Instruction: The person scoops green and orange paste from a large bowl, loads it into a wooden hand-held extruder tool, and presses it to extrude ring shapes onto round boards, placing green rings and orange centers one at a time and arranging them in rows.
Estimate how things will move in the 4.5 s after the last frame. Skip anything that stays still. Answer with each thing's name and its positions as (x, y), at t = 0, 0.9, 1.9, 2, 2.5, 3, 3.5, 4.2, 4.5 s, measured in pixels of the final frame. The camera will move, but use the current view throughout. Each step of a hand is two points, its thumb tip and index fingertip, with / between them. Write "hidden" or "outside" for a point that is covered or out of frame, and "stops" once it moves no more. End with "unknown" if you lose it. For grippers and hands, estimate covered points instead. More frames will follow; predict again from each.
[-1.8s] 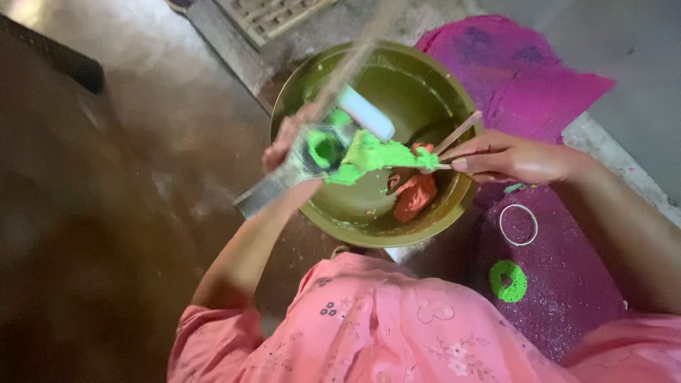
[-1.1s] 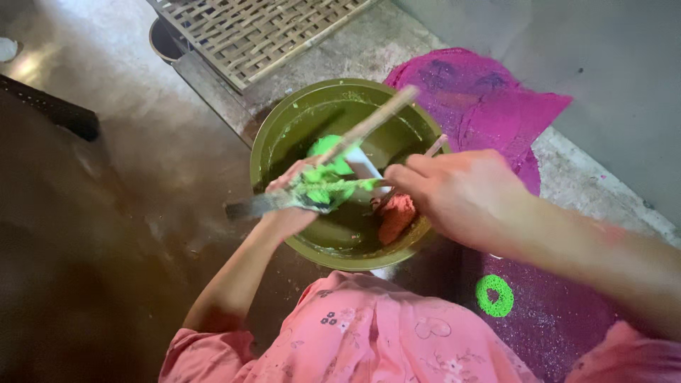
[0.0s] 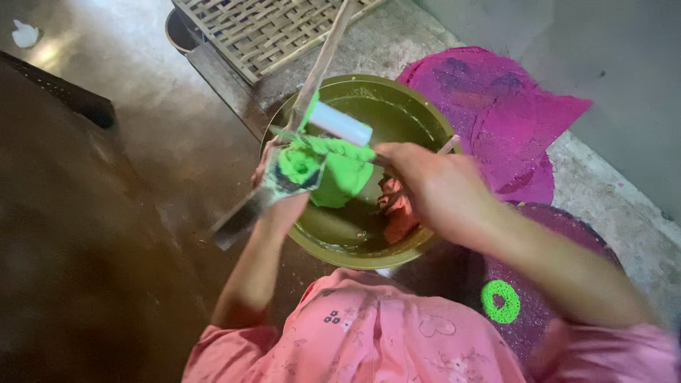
wooden hand press with brass barrel: (298, 162) (230, 111) (502, 343) (521, 349) outside outside outside (566, 321) (542, 299)
flat wooden spatula stick: (328, 146) (340, 166) (341, 177) stops
thin white guide ring: (506, 243) (506, 243) (506, 243) (506, 243) (506, 243) (493, 266) (494, 282) (498, 287) (498, 287)
round woven tray with purple mesh: (548, 282) (548, 282) (548, 282) (548, 282) (508, 276) (539, 279) stops
left hand: (314, 162)/(298, 136) (263, 133)/(257, 130) (485, 354)/(510, 315) (502, 351)/(527, 321) (464, 207)/(457, 186) (450, 290)/(472, 233) (459, 300)/(484, 246) (505, 233)/(524, 219) (478, 200)/(500, 204)
right hand: (408, 189)/(385, 154) (355, 184)/(341, 165) outside outside/(626, 381) outside outside outside (598, 374)/(550, 382) (579, 342)/(538, 373)

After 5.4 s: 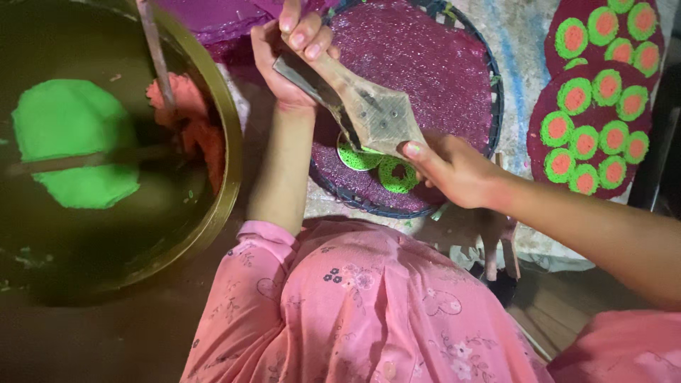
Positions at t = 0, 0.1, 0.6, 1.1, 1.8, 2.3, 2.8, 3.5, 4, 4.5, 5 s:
wooden hand press with brass barrel: (372, 117) (367, 124) (500, 151) (529, 157) (497, 149) (399, 116) (377, 111) (379, 110) (496, 85) (522, 98) (523, 126)
thin white guide ring: (360, 148) (360, 148) (361, 144) (348, 83) (351, 124) (352, 130) (352, 130) (352, 130) (354, 126) (359, 59) (346, 82)
round woven tray with purple mesh: (398, 106) (398, 106) (398, 106) (398, 106) (407, 107) (408, 109) stops
left hand: (252, 24)/(282, 32) (261, 29)/(283, 40) (358, 173)/(361, 97) (341, 93)/(312, 22) (344, 150)/(344, 142) (279, 27)/(311, 40) (274, 31)/(289, 52) (278, 37)/(297, 56) (355, 154)/(357, 76) (362, 53)/outside (325, 131)/(330, 106)
right hand: (410, 144)/(417, 171) (408, 148)/(413, 179) (569, 201)/(480, 184) (583, 218)/(480, 192) (545, 203)/(469, 171) (443, 118)/(428, 162) (416, 120)/(436, 157) (420, 119)/(442, 149) (542, 112)/(472, 130) (559, 145)/(482, 146) (550, 171)/(478, 166)

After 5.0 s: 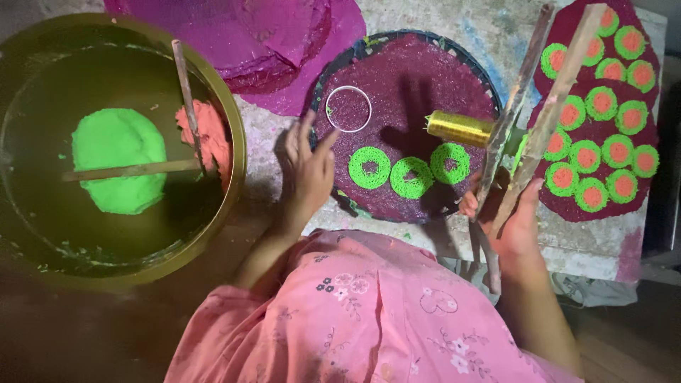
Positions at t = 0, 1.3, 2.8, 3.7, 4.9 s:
wooden hand press with brass barrel: (516, 140) (512, 143) (357, 91) (489, 111) (351, 309)
thin white guide ring: (348, 109) (346, 116) (353, 128) (351, 127) (390, 97)
left hand: (331, 153)/(334, 130) (343, 142)/(341, 139) (268, 20)/(280, 42) (349, 155)/(357, 90) (332, 294)/(347, 282)
right hand: (547, 181)/(477, 181) (539, 186)/(481, 176) (387, 102)/(401, 114) (521, 151)/(475, 157) (399, 323)/(400, 272)

